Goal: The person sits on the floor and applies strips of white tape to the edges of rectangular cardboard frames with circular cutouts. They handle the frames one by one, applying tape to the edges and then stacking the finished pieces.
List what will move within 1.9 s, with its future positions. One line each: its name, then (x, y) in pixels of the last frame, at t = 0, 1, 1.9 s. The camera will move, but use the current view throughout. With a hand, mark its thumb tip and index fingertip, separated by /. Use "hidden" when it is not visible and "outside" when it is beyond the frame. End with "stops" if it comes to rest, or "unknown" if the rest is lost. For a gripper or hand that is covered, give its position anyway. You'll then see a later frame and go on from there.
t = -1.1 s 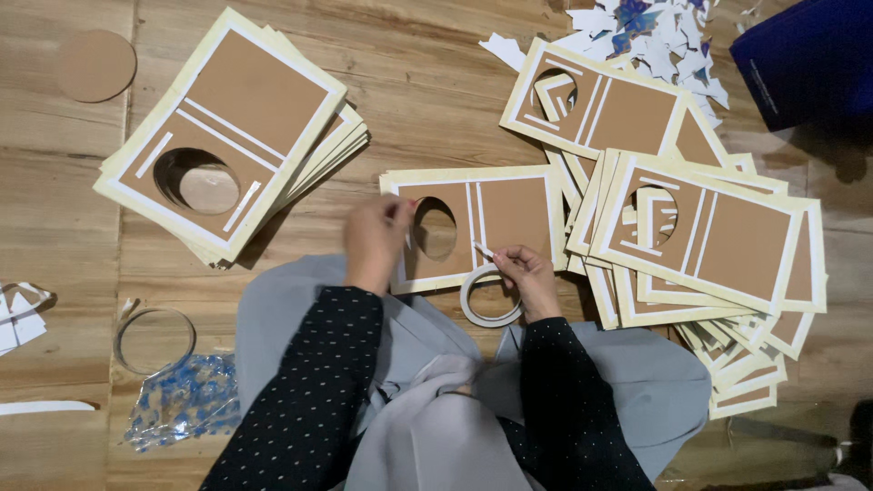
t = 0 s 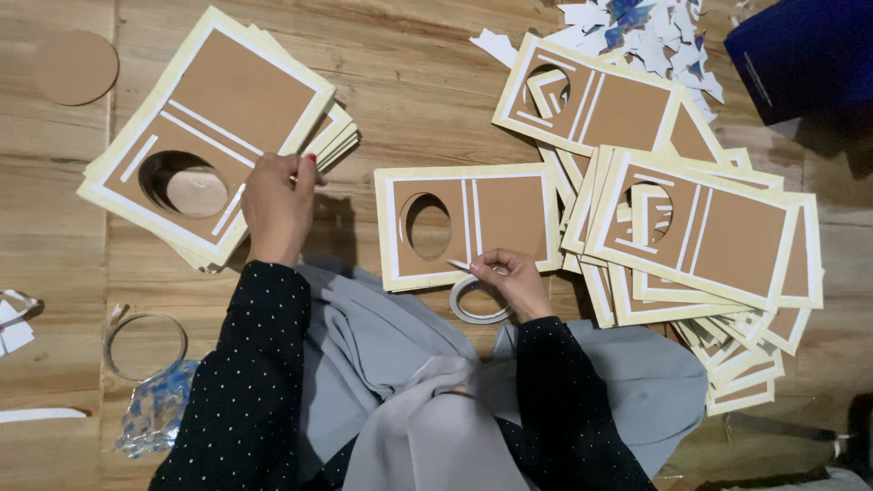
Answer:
roll of white tape: (482, 299) (470, 296) (483, 280)
left hand: (305, 158)/(315, 183) (401, 216)/(400, 218) (477, 380)/(446, 382)
right hand: (471, 266)/(474, 262) (454, 269)/(456, 266) (506, 234)/(500, 236)

